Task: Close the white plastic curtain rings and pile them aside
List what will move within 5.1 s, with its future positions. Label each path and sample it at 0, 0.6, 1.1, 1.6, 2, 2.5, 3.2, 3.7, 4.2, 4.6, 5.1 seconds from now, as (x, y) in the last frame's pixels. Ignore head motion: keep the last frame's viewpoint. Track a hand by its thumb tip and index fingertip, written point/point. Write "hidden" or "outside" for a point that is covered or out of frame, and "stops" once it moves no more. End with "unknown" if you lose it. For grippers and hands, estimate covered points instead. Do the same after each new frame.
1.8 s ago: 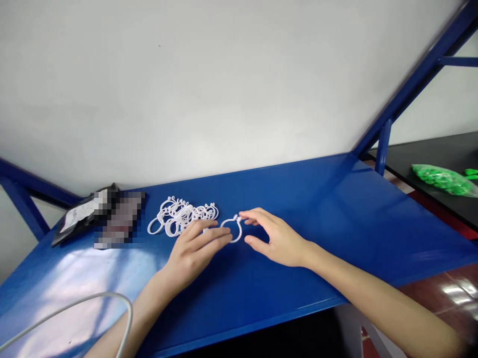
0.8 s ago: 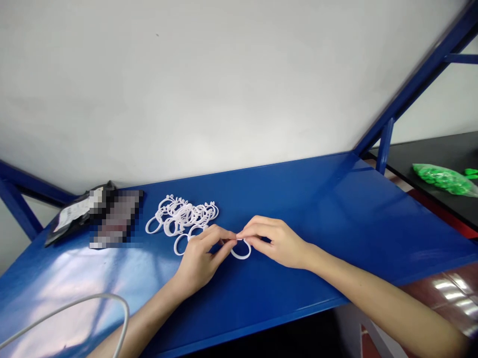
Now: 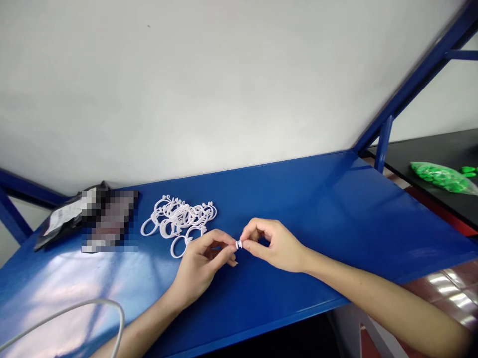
white plastic curtain ring: (238, 246) (237, 242) (236, 240) (234, 241) (235, 238) (304, 189) stops
white plastic curtain ring: hidden hidden hidden hidden hidden hidden hidden (189, 217) (236, 238) stops
left hand: (235, 245)/(234, 247) (233, 250)/(237, 252) (233, 252)/(237, 252) (231, 252)/(236, 252) (232, 244)/(237, 242) (194, 218)/(190, 218) (194, 220)/(195, 220) (193, 219)/(196, 218) (233, 242)/(236, 240) (233, 243)/(234, 243) (233, 246)/(235, 245)
right hand: (242, 244)/(242, 244) (243, 249)/(239, 253) (242, 251)/(240, 253) (242, 254)/(238, 257) (239, 243)/(238, 244) (299, 186)/(300, 188) (247, 231)/(242, 223) (247, 231)/(243, 224) (239, 240)/(239, 239) (238, 241)/(238, 245) (240, 246)/(237, 251)

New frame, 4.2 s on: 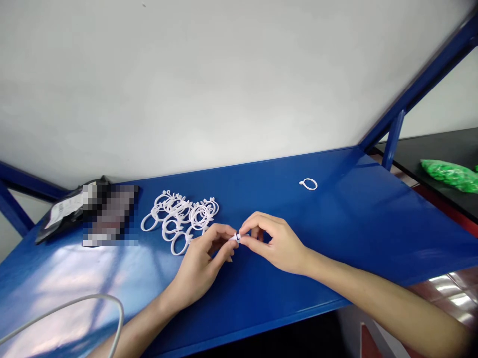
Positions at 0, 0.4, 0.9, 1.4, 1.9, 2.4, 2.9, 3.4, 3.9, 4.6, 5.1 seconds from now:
white plastic curtain ring: (238, 238) (237, 239) (238, 241) (252, 212) (305, 183) stops
white plastic curtain ring: hidden hidden hidden hidden hidden (239, 239) (239, 240) (239, 240) (304, 186) (301, 195) (301, 195)
left hand: (234, 240)/(237, 239) (234, 241)/(235, 242) (234, 245)/(237, 244) (221, 226)/(222, 220) (202, 216)/(200, 218) (235, 241)/(236, 244) (233, 242)/(236, 241) (236, 241)/(239, 240) (207, 219)/(205, 222) (236, 243)/(237, 247) (235, 242)/(236, 241)
right hand: (240, 239)/(240, 238) (239, 240)/(239, 243) (242, 244)/(238, 250) (249, 217)/(248, 219) (300, 182)/(301, 179) (240, 242)/(237, 237) (239, 240)/(238, 243) (240, 241)/(239, 241) (298, 182)/(303, 176) (238, 247)/(239, 247) (238, 247)/(241, 243)

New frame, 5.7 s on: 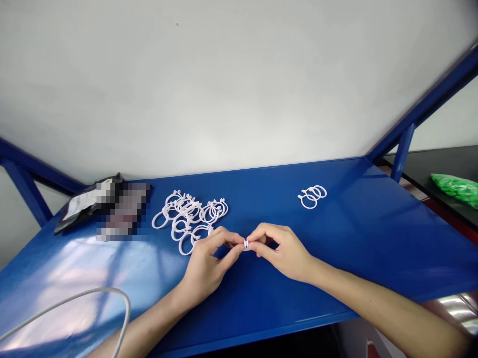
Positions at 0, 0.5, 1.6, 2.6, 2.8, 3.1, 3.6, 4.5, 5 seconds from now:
white plastic curtain ring: (246, 245) (248, 249) (300, 195) (300, 195) (300, 195) (300, 195) hidden hidden hidden
white plastic curtain ring: hidden hidden (244, 240) (249, 248) (250, 250) (266, 215) (279, 208) (302, 195) (302, 195)
white plastic curtain ring: hidden hidden hidden hidden hidden hidden (217, 221) (254, 248) (249, 243)
left hand: (241, 243)/(245, 245) (244, 249)/(248, 250) (237, 235)/(239, 238) (242, 248)/(245, 253) (244, 249)/(247, 252) (218, 219)/(215, 214) (219, 225)/(218, 228) (248, 249)/(247, 251) (242, 240)/(244, 237)
right hand: (247, 245)/(248, 248) (251, 252)/(251, 258) (254, 239)/(250, 230) (247, 249)/(251, 256) (246, 250)/(251, 255) (262, 217)/(260, 219) (280, 201)/(278, 198) (245, 260)/(253, 250) (248, 239)/(249, 238)

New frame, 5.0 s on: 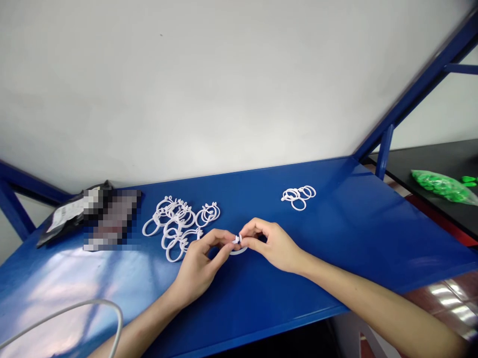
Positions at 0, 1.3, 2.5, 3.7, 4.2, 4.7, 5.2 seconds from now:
white plastic curtain ring: (238, 245) (275, 200) (287, 183) stops
white plastic curtain ring: hidden hidden (238, 245) (241, 250) (290, 195) stops
white plastic curtain ring: hidden hidden (210, 217) (210, 217) (211, 217) (223, 226) (236, 240)
left hand: (234, 242)/(236, 239) (208, 219)/(206, 216) (233, 244)/(235, 241) (238, 252)/(240, 252) (216, 221)/(217, 222) (224, 239)/(231, 238) (233, 247)/(233, 245)
right hand: (240, 240)/(241, 240) (271, 201)/(270, 203) (241, 242)/(243, 244) (242, 252)/(242, 256) (287, 193)/(287, 194) (244, 234)/(241, 225) (240, 240)/(240, 234)

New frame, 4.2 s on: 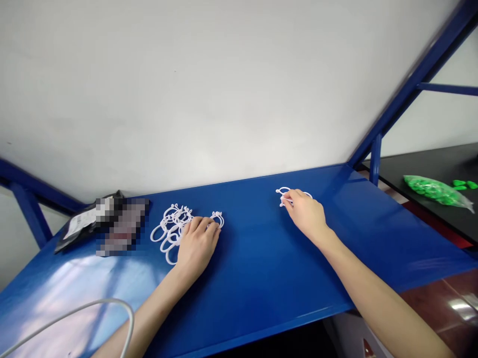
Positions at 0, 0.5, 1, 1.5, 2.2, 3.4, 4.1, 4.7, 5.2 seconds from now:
white plastic curtain ring: (214, 223) (226, 230) (237, 242) (239, 244) (247, 229) (278, 196) (278, 196) (278, 196) hidden
white plastic curtain ring: (217, 219) (217, 219) (217, 219) (217, 219) (221, 225) (241, 248) (240, 249) (241, 246) (284, 202)
left hand: (219, 227)/(219, 228) (226, 243)/(232, 241) (234, 249)/(235, 247) (236, 247)/(237, 249) (229, 233)/(231, 227) (235, 245)/(236, 248) (236, 250)/(238, 251) (236, 248)/(240, 245) (196, 236)/(201, 237)
right hand: (285, 199)/(285, 201) (245, 238)/(242, 230) (241, 243)/(241, 238) (240, 247)/(240, 248) (246, 233)/(246, 235) (242, 244)/(240, 244) (241, 249)/(243, 253) (242, 247)/(242, 248) (280, 198)/(280, 198)

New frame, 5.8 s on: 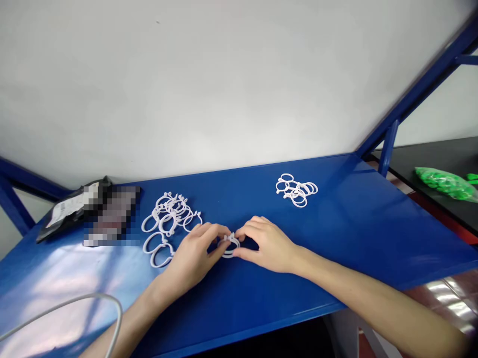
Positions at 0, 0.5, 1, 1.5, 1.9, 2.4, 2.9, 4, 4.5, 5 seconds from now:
white plastic curtain ring: (231, 245) (248, 247) (242, 234) (236, 242) (236, 245) (244, 224) (291, 190) hidden hidden hidden
white plastic curtain ring: (228, 246) (230, 243) (217, 232) (217, 232) (217, 232) (217, 232) (223, 233) (236, 243) (237, 238) (286, 194)
white plastic curtain ring: (192, 223) (192, 223) (192, 223) (192, 223) (192, 223) (192, 223) (192, 223) (192, 223) (192, 223) (206, 220)
left hand: (226, 239)/(229, 238) (230, 241)/(229, 236) (228, 239)/(231, 235) (231, 241)/(233, 239) (236, 246)/(239, 250) (223, 231)/(222, 224) (215, 227)/(215, 233) (235, 247)/(239, 250) (227, 240)/(230, 233) (212, 226)/(209, 232)
right hand: (232, 253)/(235, 242) (240, 238)/(238, 240) (238, 238)/(238, 239) (239, 239)/(239, 236) (237, 244)/(238, 251) (243, 228)/(243, 230) (258, 210)/(258, 206) (236, 246)/(238, 249) (239, 239)/(237, 241) (276, 194)/(276, 192)

